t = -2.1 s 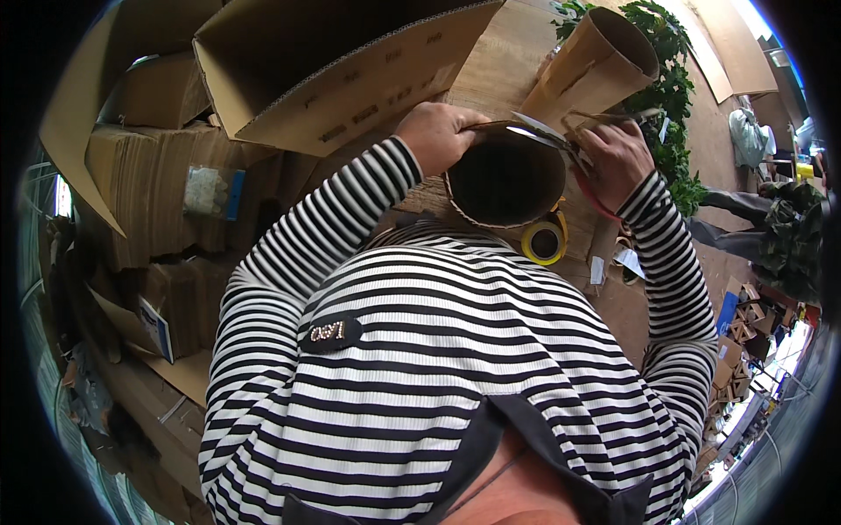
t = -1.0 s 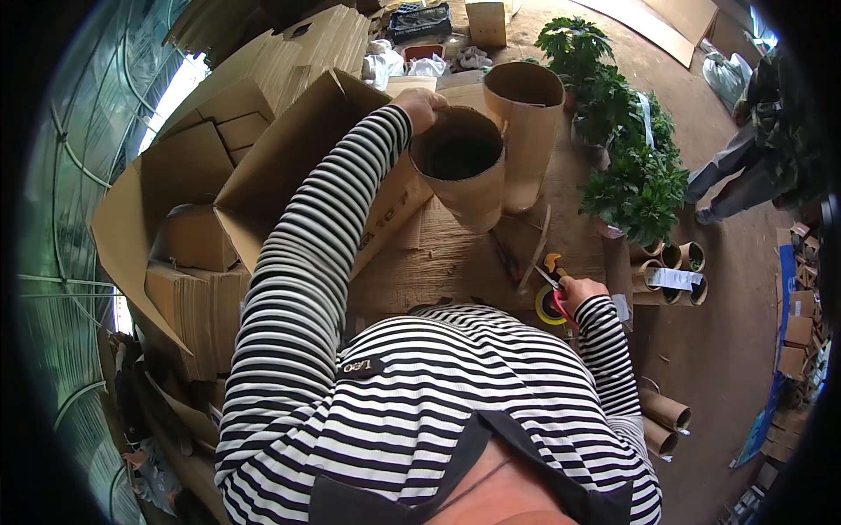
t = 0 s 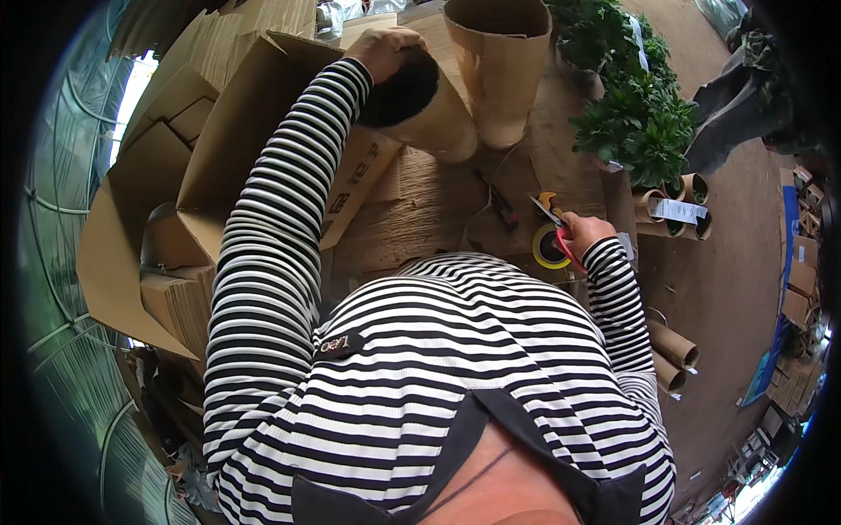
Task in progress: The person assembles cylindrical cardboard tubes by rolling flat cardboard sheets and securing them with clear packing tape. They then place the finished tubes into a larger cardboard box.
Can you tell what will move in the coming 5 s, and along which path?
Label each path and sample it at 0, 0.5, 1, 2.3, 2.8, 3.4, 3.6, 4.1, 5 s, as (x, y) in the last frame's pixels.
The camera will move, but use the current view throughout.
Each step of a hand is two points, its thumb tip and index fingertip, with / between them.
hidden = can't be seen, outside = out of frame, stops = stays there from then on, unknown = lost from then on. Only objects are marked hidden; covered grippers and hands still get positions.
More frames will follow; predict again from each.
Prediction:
cardboard tube: (418, 105) (424, 106) (456, 132) (454, 147) (444, 133) (451, 132) (451, 132) (461, 162) (443, 169)
cardboard tube: (501, 63) (501, 63) (459, 43) (455, 53) (455, 53) (455, 53) (455, 53) (459, 74) (449, 93)
red-handled scissors: (561, 231) (554, 231) (556, 224) (500, 237) (523, 235) (539, 213) (535, 213) (531, 207) (535, 196)
left hand: (420, 51)/(421, 47) (435, 52)/(446, 38) (426, 72)/(417, 59) (383, 111)/(383, 108) (395, 90)/(387, 87) (406, 79)/(393, 54) (415, 78)/(412, 45) (417, 114)/(420, 92) (355, 132)/(374, 103)
right hand: (563, 236)/(569, 230) (559, 236)/(561, 228) (561, 234)/(564, 222) (506, 241)/(507, 228) (526, 244)/(526, 230) (539, 222)/(539, 205) (537, 221)/(537, 204) (535, 220)/(535, 198) (538, 210)/(540, 189)

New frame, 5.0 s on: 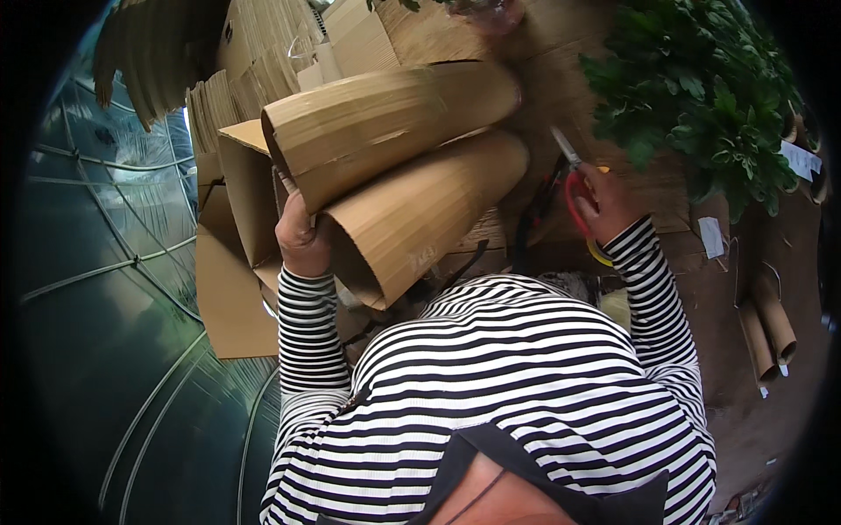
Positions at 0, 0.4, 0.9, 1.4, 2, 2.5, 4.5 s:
cardboard tube: (420, 210) (417, 216) (405, 226) (413, 217) (420, 220) (375, 236) (375, 236)
cardboard tube: (388, 121) (378, 127) (363, 128) (397, 134) (396, 142) (351, 148) (376, 99)
red-handled scissors: (576, 177) (604, 143) (595, 164) (573, 180) (575, 176) (567, 180) (443, 162)
left hand: (322, 207)/(319, 177) (343, 205)/(336, 180) (340, 187)/(335, 173) (311, 208)/(311, 181) (330, 222)/(329, 194) (341, 206)/(331, 181) (346, 115)/(347, 107)
right hand: (581, 198)/(583, 165) (610, 162)/(612, 139) (604, 178)/(608, 156) (581, 204)/(586, 168) (586, 202)/(587, 163) (579, 202)/(572, 158) (456, 177)/(453, 153)

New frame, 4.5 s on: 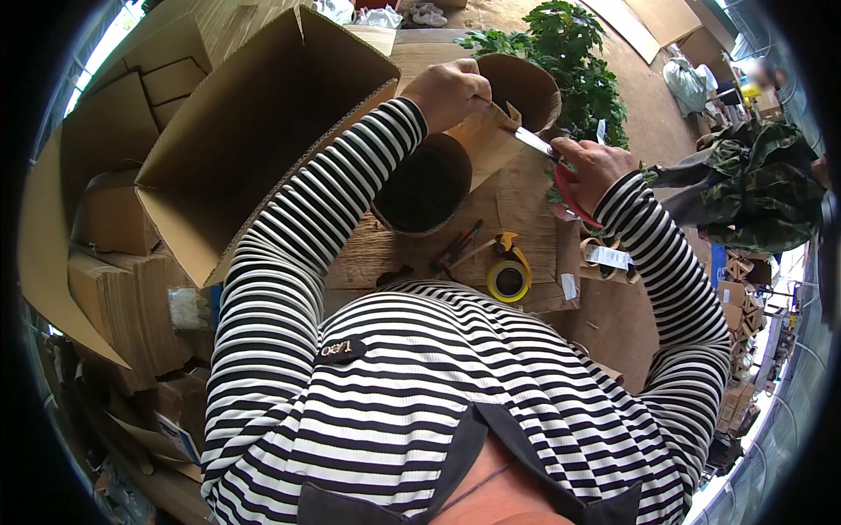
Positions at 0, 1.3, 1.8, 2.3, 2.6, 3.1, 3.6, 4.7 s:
cardboard tube: (506, 112) (511, 138) (533, 145) (507, 159) (505, 156) (509, 156) (511, 166) (496, 138)
red-handled scissors: (557, 161) (588, 210) (575, 206) (573, 202) (578, 199) (573, 209) (571, 194) (582, 176)
left hand: (487, 102)/(484, 99) (493, 156)/(492, 143) (521, 199)/(520, 192) (488, 117)/(501, 97) (487, 110)/(503, 98) (483, 109)/(506, 96) (494, 118)/(519, 112) (499, 88)/(511, 85)
right hand: (569, 169)/(568, 160) (575, 224)/(586, 197) (571, 211)/(582, 202) (576, 204)/(583, 196) (580, 200)/(586, 195) (574, 217)/(583, 204) (571, 200)/(579, 185) (584, 185)/(587, 165)

